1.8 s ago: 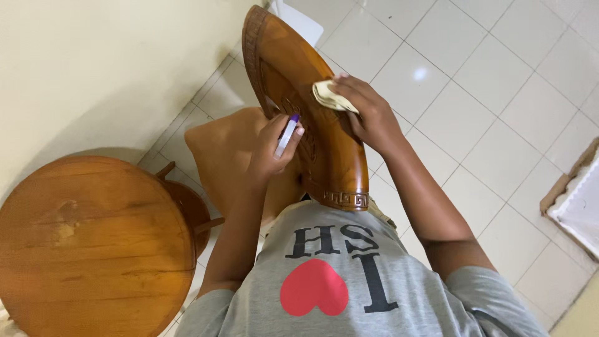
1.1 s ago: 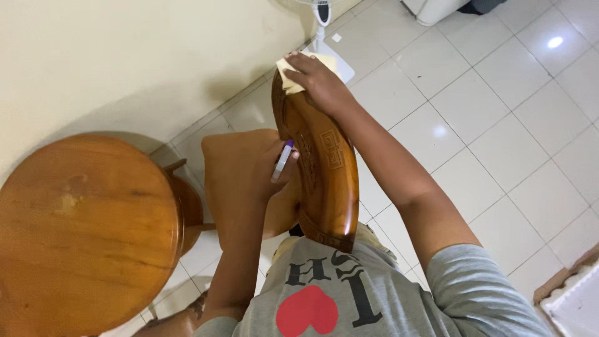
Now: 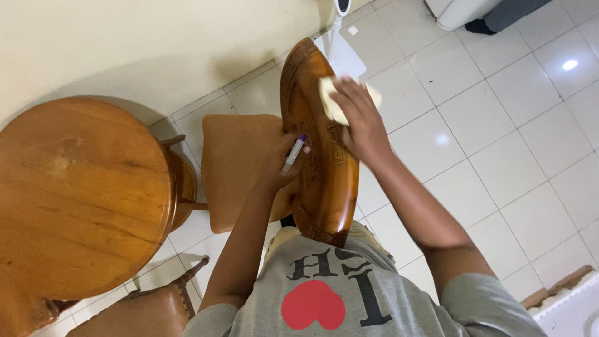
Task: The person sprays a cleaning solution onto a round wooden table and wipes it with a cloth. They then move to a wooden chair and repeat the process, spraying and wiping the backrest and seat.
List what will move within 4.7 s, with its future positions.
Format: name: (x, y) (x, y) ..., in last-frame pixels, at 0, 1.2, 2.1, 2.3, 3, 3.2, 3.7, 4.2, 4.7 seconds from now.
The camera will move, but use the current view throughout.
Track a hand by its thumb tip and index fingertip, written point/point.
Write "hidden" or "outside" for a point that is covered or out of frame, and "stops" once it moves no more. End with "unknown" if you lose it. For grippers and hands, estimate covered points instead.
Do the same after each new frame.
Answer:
pale yellow cloth: (341, 99) (345, 155) (344, 161) (335, 161) (341, 172) (345, 174) (353, 164) (352, 168) (357, 171)
purple spray bottle: (292, 157) (286, 153) (285, 163) (290, 166) (295, 179) (298, 184) (306, 192) (300, 193) (303, 195)
left hand: (308, 145)/(305, 145) (301, 146)/(299, 146) (304, 162)/(302, 160) (309, 166)/(306, 164) (316, 173)/(311, 176) (315, 177)/(312, 178) (322, 183)/(320, 177) (317, 181)/(315, 180) (319, 184)/(315, 180)
right hand: (351, 121)/(333, 97) (319, 181)/(310, 162) (346, 177)/(340, 155) (338, 177)/(337, 153) (342, 182)/(340, 162) (345, 182)/(345, 165) (351, 175)/(355, 156) (346, 186)/(343, 167) (351, 190)/(347, 168)

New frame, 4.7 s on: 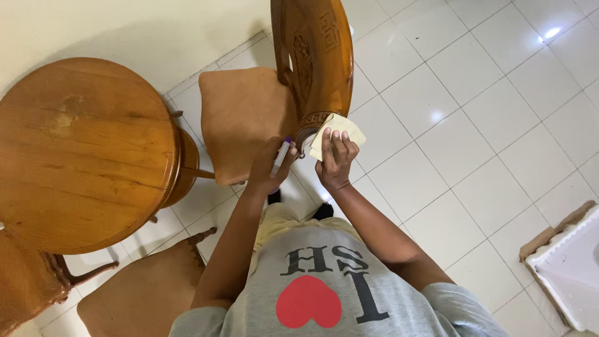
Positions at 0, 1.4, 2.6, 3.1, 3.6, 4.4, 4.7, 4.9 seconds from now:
pale yellow cloth: (337, 134) (331, 144) (319, 166) (314, 156) (314, 154) (325, 157) (337, 145) (341, 126)
purple spray bottle: (280, 160) (265, 157) (268, 155) (273, 162) (275, 161) (281, 161) (276, 157) (269, 155)
left hand: (295, 147)/(291, 144) (283, 153)/(280, 151) (286, 151)/(283, 152) (291, 163)/(287, 159) (294, 165)/(287, 162) (299, 162)/(293, 161) (294, 153)/(292, 154) (288, 147)/(288, 148)
right hand: (332, 154)/(326, 131) (329, 157)/(324, 139) (321, 169)/(323, 155) (322, 155)/(323, 148) (321, 150)/(320, 143) (331, 151)/(330, 145) (344, 141)/(342, 133) (344, 135)/(342, 117)

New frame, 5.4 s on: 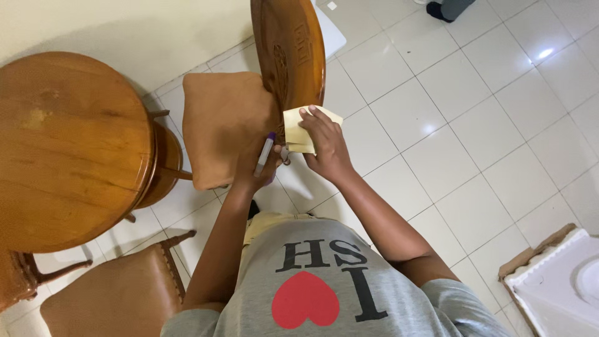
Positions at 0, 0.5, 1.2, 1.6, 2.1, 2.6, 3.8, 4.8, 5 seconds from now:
pale yellow cloth: (304, 127) (311, 133) (327, 95) (315, 122) (317, 101) (306, 118) (310, 109) (309, 97) (301, 127)
purple spray bottle: (265, 156) (263, 151) (286, 132) (274, 123) (272, 120) (266, 116) (273, 116) (269, 123) (267, 124)
left hand: (279, 144)/(277, 143) (276, 136)/(271, 124) (292, 145)/(282, 104) (283, 127)/(293, 104) (285, 113)/(275, 107) (280, 99)/(288, 95) (282, 118)/(273, 86) (280, 120)/(283, 104) (282, 119)/(281, 108)
right hand: (309, 147)/(302, 125) (323, 152)/(304, 126) (329, 108)/(321, 83) (315, 148)/(310, 112) (315, 121)/(311, 94) (305, 145)/(301, 111) (313, 128)/(306, 100) (313, 103)/(309, 94) (297, 139)/(300, 127)

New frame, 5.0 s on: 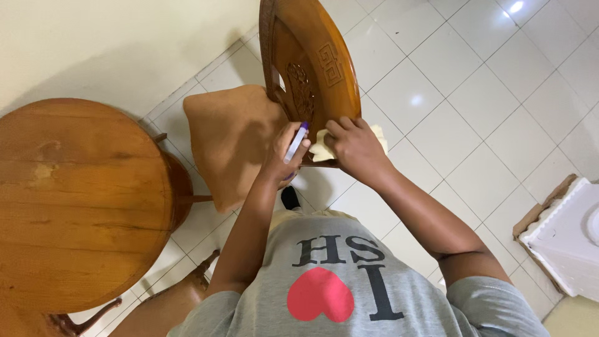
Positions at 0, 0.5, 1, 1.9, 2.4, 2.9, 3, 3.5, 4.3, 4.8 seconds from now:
pale yellow cloth: (332, 143) (337, 121) (338, 132) (339, 90) (301, 42) (325, 89) (328, 98) (336, 130) (349, 128) (352, 93)
right hand: (331, 157)/(332, 144) (341, 125)/(331, 118) (345, 138)/(341, 134) (338, 89)/(336, 91) (300, 41)/(295, 37) (326, 93)/(326, 92) (330, 103)/(330, 102) (344, 138)/(337, 130) (349, 132)/(343, 120) (351, 100)/(349, 87)

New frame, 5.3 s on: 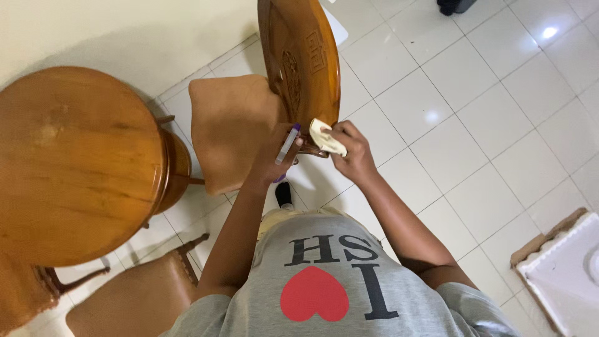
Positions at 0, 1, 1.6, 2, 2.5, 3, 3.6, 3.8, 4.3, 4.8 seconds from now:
pale yellow cloth: (327, 139) (328, 135) (336, 90) (320, 112) (319, 112) (323, 108) (315, 129) (309, 98) (279, 109) (247, 93)
purple spray bottle: (285, 150) (286, 176) (285, 176) (285, 173) (281, 168) (275, 153) (268, 148) (265, 146) (254, 147) (258, 141)
left hand: (301, 138)/(297, 130) (299, 158)/(289, 152) (298, 158)/(290, 152) (298, 155)/(292, 154) (293, 150)/(289, 146) (288, 139)/(285, 135) (281, 138)/(280, 134) (279, 135)/(280, 130) (264, 130)/(274, 121) (261, 127)/(259, 111)
right hand: (326, 141)/(321, 132) (331, 142)/(324, 128) (333, 94)/(332, 86) (327, 115)/(317, 103) (329, 125)/(320, 108) (335, 116)/(325, 105) (327, 138)/(320, 124) (306, 107)/(315, 97) (280, 104)/(284, 90) (268, 161)/(261, 110)

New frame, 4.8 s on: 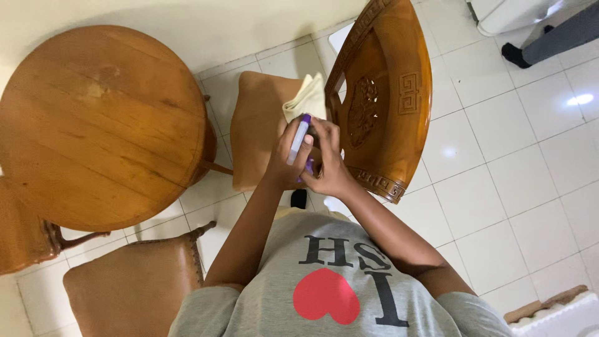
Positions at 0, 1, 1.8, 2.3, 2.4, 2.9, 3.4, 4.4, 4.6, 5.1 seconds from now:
pale yellow cloth: (305, 100) (291, 112) (296, 122) (303, 127) (305, 129) (289, 125) (290, 125) (352, 111) (366, 115) (353, 127)
purple spray bottle: (301, 148) (333, 160) (328, 173) (336, 181) (337, 181) (341, 187) (340, 187) (385, 195) (386, 197) (376, 195)
left hand: (311, 136)/(310, 119) (299, 127)/(298, 123) (296, 132)/(295, 120) (292, 118)/(302, 113) (294, 120)/(302, 113) (280, 113)/(289, 98) (281, 113)/(291, 95) (346, 126)/(351, 92) (369, 127)/(370, 91) (355, 142)/(361, 114)
right hand: (304, 168)/(314, 119) (320, 145)/(323, 126) (313, 163)/(311, 148) (322, 160)/(320, 153) (323, 160)/(321, 152) (326, 165)/(324, 165) (326, 165)/(324, 163) (396, 176)/(382, 169) (396, 177)/(384, 171) (382, 168)/(373, 165)

